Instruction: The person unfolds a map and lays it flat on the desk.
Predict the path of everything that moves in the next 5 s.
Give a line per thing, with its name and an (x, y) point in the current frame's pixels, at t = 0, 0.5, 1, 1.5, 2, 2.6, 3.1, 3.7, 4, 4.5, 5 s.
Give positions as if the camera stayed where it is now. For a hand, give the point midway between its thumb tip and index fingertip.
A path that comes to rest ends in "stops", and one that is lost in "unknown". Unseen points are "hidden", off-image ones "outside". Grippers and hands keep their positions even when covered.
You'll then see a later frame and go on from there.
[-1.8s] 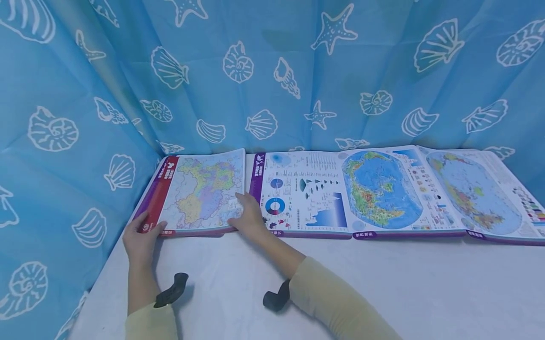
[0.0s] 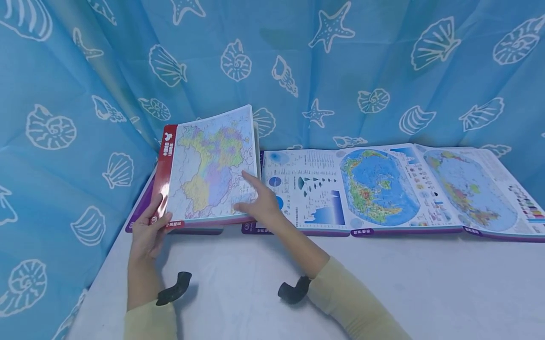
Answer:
red-edged folding China map: (209, 170) (224, 157) (253, 148) (282, 159) (293, 172) (295, 185) (295, 188) (297, 189) (297, 188) (299, 184) (305, 176)
left hand: (175, 200) (189, 189) (212, 182) (242, 190) (255, 197) (260, 203) stops
right hand: (244, 187) (264, 177) (296, 170) (322, 178) (331, 187) (330, 193) (330, 199) (330, 199) (330, 198) (333, 191) (341, 183)

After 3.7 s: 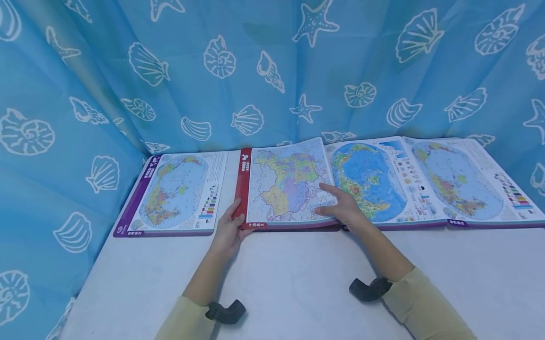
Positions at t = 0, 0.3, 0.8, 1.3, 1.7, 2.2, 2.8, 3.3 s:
red-edged folding China map: (287, 186) (287, 185) (289, 181) (294, 173) (304, 170) (319, 167) (341, 164) (363, 168)
right hand: (320, 195) (320, 194) (323, 187) (330, 179) (344, 170) (365, 161) (410, 143) (455, 140)

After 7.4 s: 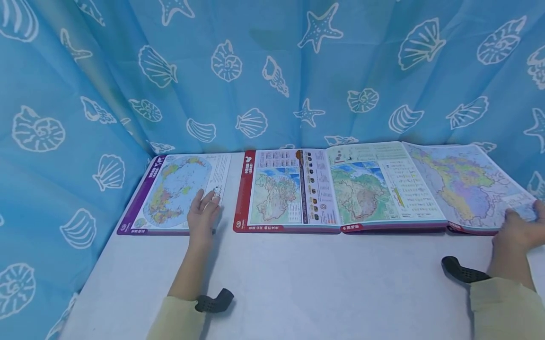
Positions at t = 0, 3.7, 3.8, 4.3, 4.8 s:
left hand: (216, 192) (153, 216) stops
right hand: (520, 205) (544, 214) (544, 214) unknown

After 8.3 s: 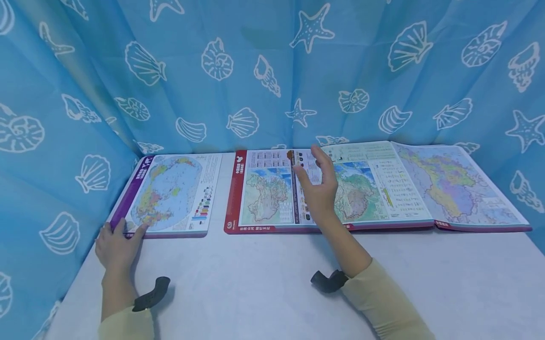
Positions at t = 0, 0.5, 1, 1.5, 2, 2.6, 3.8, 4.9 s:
right hand: (307, 157) (277, 164) (246, 175) (222, 193) (214, 210) (206, 215) (203, 212) (209, 215)

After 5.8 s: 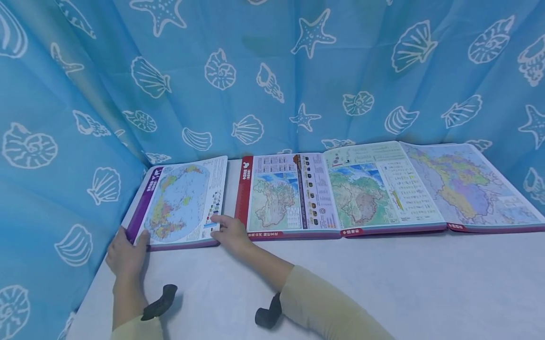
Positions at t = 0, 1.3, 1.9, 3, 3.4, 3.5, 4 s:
purple-edged folded world map: (177, 203) (174, 205) (172, 204) (186, 182) (206, 171) (210, 170) (231, 158)
left hand: (141, 227) (138, 227) (139, 231) (149, 212) (162, 200) (166, 199) (188, 192)
right hand: (216, 223) (216, 224) (217, 222) (230, 201) (247, 194) (251, 192) (276, 183)

